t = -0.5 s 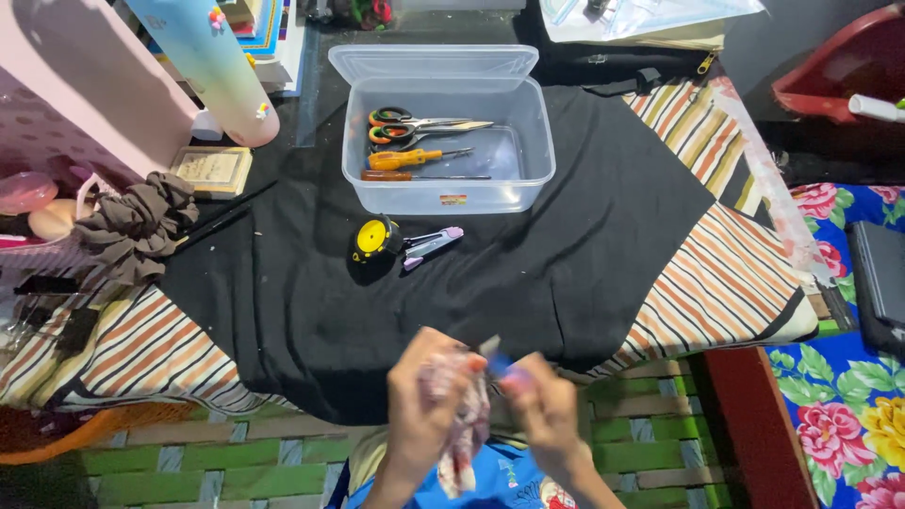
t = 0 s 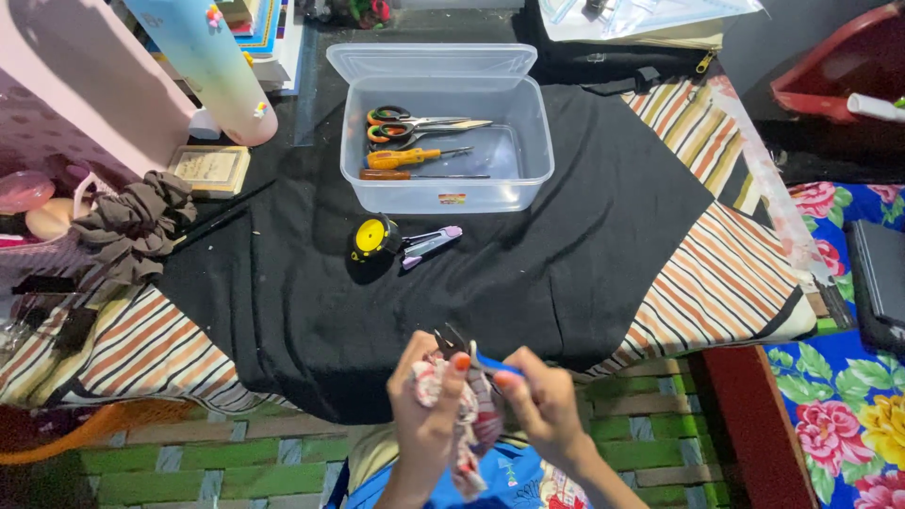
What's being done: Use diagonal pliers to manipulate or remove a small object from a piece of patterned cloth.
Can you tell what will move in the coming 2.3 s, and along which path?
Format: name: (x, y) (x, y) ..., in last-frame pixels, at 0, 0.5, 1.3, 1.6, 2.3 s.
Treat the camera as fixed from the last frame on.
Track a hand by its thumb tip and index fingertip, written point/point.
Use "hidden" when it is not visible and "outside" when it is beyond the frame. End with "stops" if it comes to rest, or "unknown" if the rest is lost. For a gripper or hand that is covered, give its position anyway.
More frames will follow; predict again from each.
blue-handled diagonal pliers: (475, 359) (510, 326) (498, 348) (462, 374) (518, 343)
red and white patterned cloth: (464, 414) (493, 431) (484, 430) (447, 423) (493, 441)
left hand: (462, 361)/(449, 373) (501, 396)/(489, 394) (490, 382)/(476, 381) (445, 357)/(441, 374) (505, 400)/(483, 400)
right hand: (503, 378)/(506, 389) (546, 345)/(536, 353) (530, 365)/(529, 382) (479, 401)/(489, 403) (551, 362)/(542, 380)

